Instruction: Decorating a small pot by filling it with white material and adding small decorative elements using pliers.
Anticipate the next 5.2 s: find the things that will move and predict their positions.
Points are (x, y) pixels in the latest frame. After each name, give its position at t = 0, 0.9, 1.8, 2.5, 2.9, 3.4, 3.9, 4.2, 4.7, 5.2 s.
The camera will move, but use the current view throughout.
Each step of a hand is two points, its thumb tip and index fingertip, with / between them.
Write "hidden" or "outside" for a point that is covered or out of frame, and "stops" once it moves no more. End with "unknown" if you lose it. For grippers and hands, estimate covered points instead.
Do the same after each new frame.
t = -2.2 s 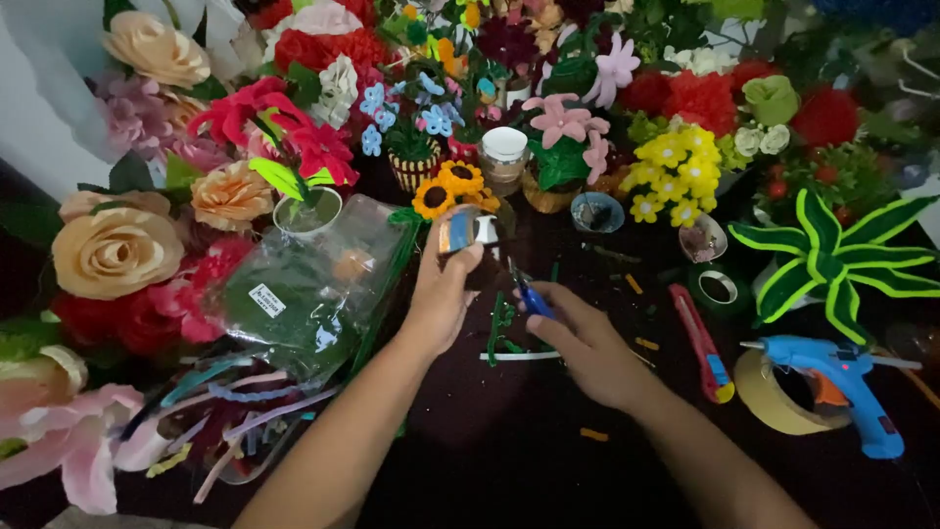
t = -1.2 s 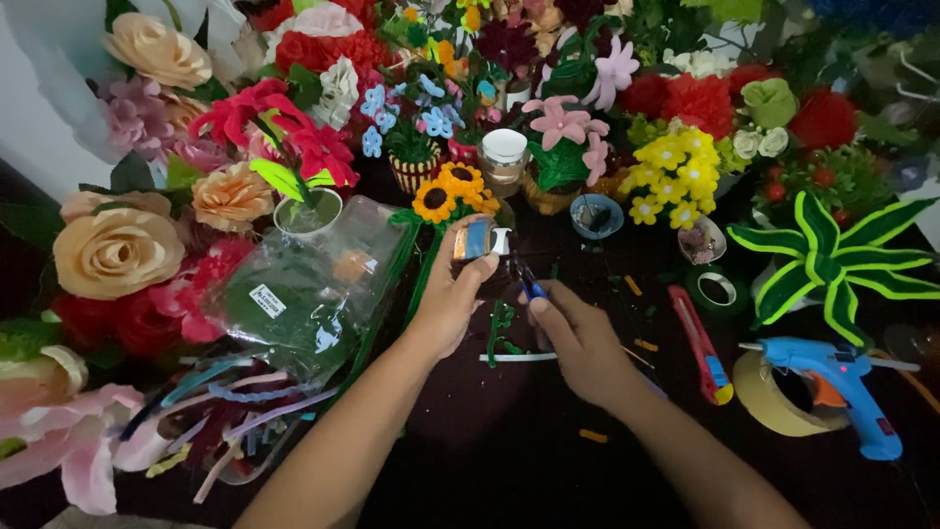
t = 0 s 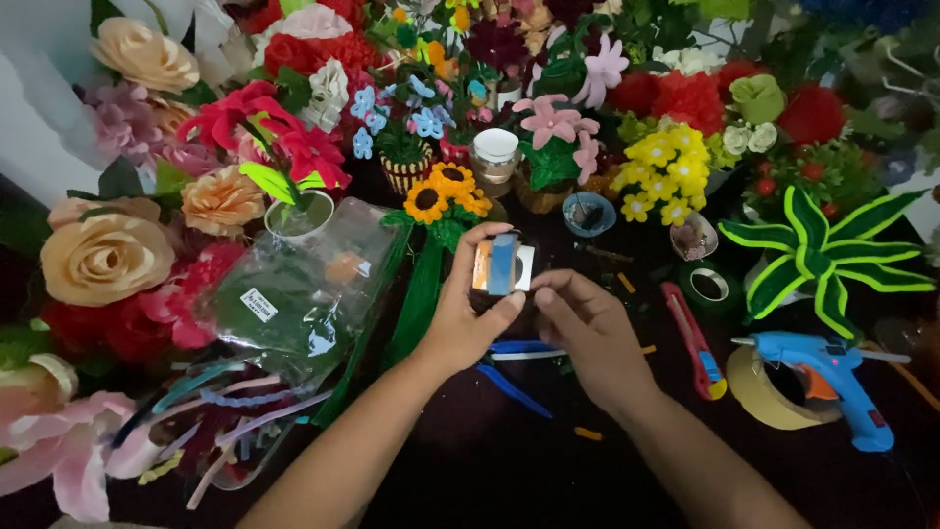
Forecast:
small white jar with blue and orange label, partly covered in brown: (501, 269) (507, 273) (513, 274) (480, 250) (486, 257) (503, 269) (505, 272) (493, 262) (496, 261) (500, 259)
left hand: (520, 294)/(506, 230) (535, 295)/(506, 236) (542, 302)/(517, 238) (525, 285)/(464, 201) (513, 277)/(490, 211) (508, 283)/(513, 231) (505, 282)/(516, 232) (524, 281)/(485, 216) (535, 307)/(496, 226) (533, 293)/(513, 255)
right hand: (541, 291)/(525, 291) (539, 289)/(535, 292) (533, 289)/(536, 301) (542, 287)/(532, 271) (568, 287)/(552, 266) (536, 285)/(535, 283) (537, 287)/(526, 286) (542, 298)/(522, 275) (544, 291)/(531, 281) (553, 288)/(541, 284)

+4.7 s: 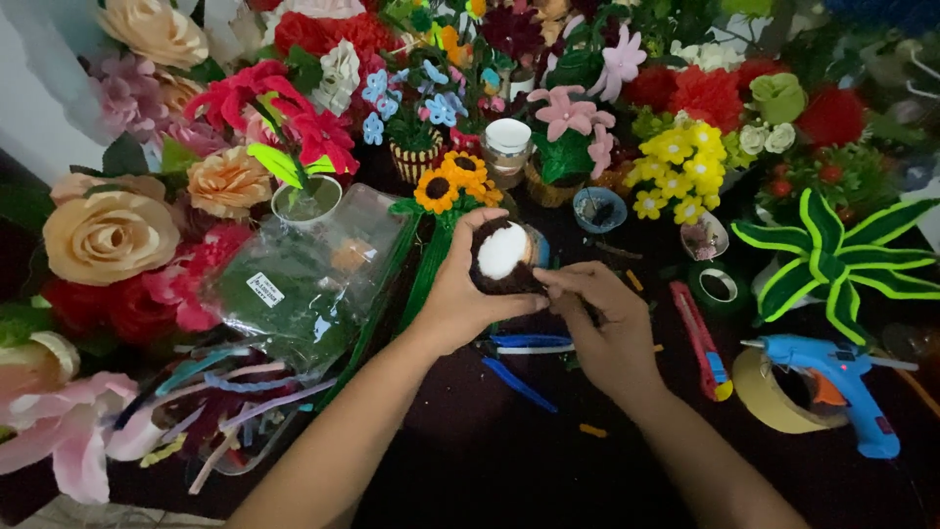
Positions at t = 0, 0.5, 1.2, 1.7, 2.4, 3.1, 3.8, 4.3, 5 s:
small white jar with blue and orange label, partly covered in brown: (508, 254) (512, 253) (521, 255) (524, 255) (484, 237) (472, 230) (483, 235) (484, 234) (463, 228)
blue-handled pliers: (515, 363) (515, 363) (515, 363) (515, 363) (505, 363) (541, 288) (544, 284) (544, 284) (490, 356)
left hand: (546, 303)/(508, 219) (545, 289)/(526, 249) (524, 272)/(515, 223) (525, 271)/(521, 233) (473, 223)/(482, 202) (471, 229)/(462, 202) (493, 240)/(485, 213) (498, 240)/(486, 210) (453, 222)/(454, 189)
right hand: (556, 286)/(544, 276) (566, 284)/(554, 279) (560, 280)/(550, 275) (554, 293)/(541, 277) (506, 416)/(516, 324) (545, 307)/(530, 284) (550, 296)/(526, 295) (549, 295)/(528, 301) (483, 370)/(496, 323)

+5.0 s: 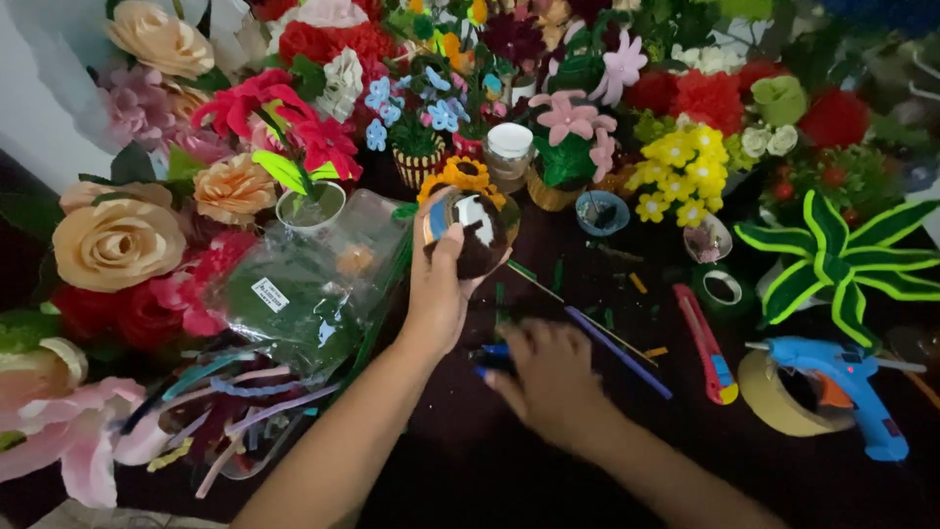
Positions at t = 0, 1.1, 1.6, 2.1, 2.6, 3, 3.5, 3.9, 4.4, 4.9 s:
small white jar with blue and orange label, partly covered in brown: (467, 232) (518, 266) (526, 270) (484, 223) (479, 239) (492, 246) (515, 263) (520, 267) (517, 266) (503, 256)
left hand: (458, 226)/(458, 193) (542, 288)/(515, 232) (553, 292)/(526, 230) (508, 254)/(453, 191) (520, 257)/(463, 186) (507, 266)/(498, 202) (514, 279)/(525, 224) (517, 278)/(533, 228) (525, 298)/(520, 226) (542, 290)/(491, 216)
right hand: (487, 374)/(500, 327) (553, 285)/(554, 289) (547, 287)/(545, 302) (510, 312)/(506, 300) (530, 301)/(524, 291) (585, 268)/(576, 253) (553, 288)/(544, 280) (547, 287)/(545, 284) (549, 294)/(535, 283) (550, 294)/(541, 275)

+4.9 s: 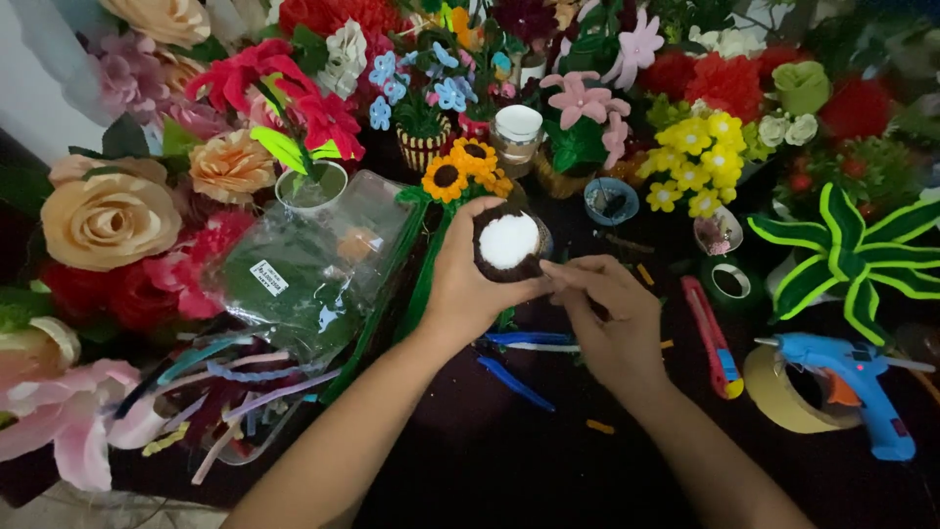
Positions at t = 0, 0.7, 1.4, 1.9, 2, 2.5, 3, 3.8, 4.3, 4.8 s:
small white jar with blue and orange label, partly covered in brown: (510, 244) (527, 258) (534, 250) (502, 240) (498, 237) (474, 224) (480, 223) (492, 226) (493, 227) (454, 214)
blue-handled pliers: (513, 359) (513, 359) (513, 359) (513, 359) (513, 359) (513, 339) (548, 284) (548, 277) (550, 277) (516, 332)
left hand: (549, 280)/(498, 203) (531, 233)/(526, 217) (541, 256)/(529, 226) (500, 213)/(500, 206) (495, 211)/(495, 206) (457, 205)/(474, 195) (488, 227)/(477, 201) (505, 235)/(498, 210) (504, 234)/(497, 209) (448, 208)/(438, 178)
right hand: (557, 284)/(549, 264) (563, 280)/(554, 269) (556, 284)/(557, 269) (500, 344)/(524, 336) (496, 383)/(512, 315) (519, 370)/(513, 313) (551, 302)/(529, 283) (554, 289)/(534, 297) (555, 290)/(540, 300) (507, 355)/(529, 314)

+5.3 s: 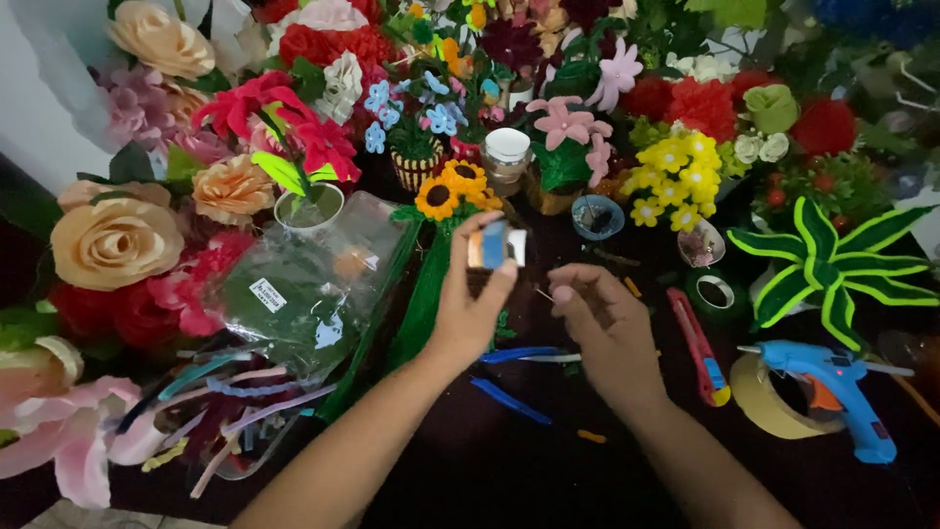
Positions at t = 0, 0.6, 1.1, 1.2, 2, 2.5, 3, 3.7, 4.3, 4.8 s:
small white jar with blue and orange label, partly covered in brown: (496, 247) (524, 273) (522, 270) (523, 272) (529, 270) (524, 270) (521, 282) (467, 239) (449, 223) (490, 230)
left hand: (510, 264)/(496, 221) (544, 295)/(526, 242) (546, 290)/(516, 238) (548, 293)/(519, 240) (552, 297)/(533, 237) (558, 305)/(532, 219) (540, 317)/(544, 236) (482, 231)/(467, 178) (460, 221)/(444, 189) (517, 260)/(477, 197)
right hand: (564, 286)/(555, 281) (552, 289)/(550, 295) (558, 290)/(554, 294) (558, 289)/(557, 293) (550, 286)/(548, 302) (571, 277)/(564, 269) (533, 306)/(537, 290) (499, 341)/(498, 333) (585, 284)/(578, 277) (593, 297)/(589, 283)

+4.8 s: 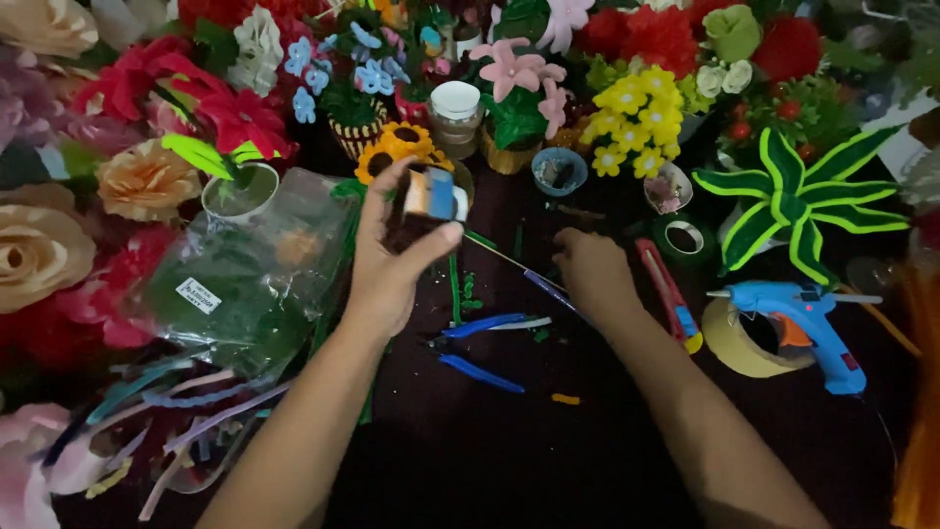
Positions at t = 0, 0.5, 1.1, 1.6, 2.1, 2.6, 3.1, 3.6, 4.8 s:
small white jar with blue and orange label, partly covered in brown: (432, 198) (451, 231) (468, 243) (475, 245) (480, 250) (460, 237) (461, 233) (475, 247) (478, 252)
left hand: (463, 229)/(415, 163) (490, 256)/(432, 164) (472, 265)/(468, 192) (463, 260)/(479, 200) (471, 265)/(484, 206) (495, 272)/(445, 190) (505, 269)/(461, 205) (473, 231)/(475, 206) (480, 230)/(491, 216)
right hand: (561, 256)/(556, 242) (538, 245)/(528, 228) (512, 267)/(510, 250) (509, 262)/(507, 260) (502, 266)/(499, 262) (512, 268)/(495, 244) (512, 258)/(502, 249) (510, 263)/(497, 254) (516, 250)/(510, 241)

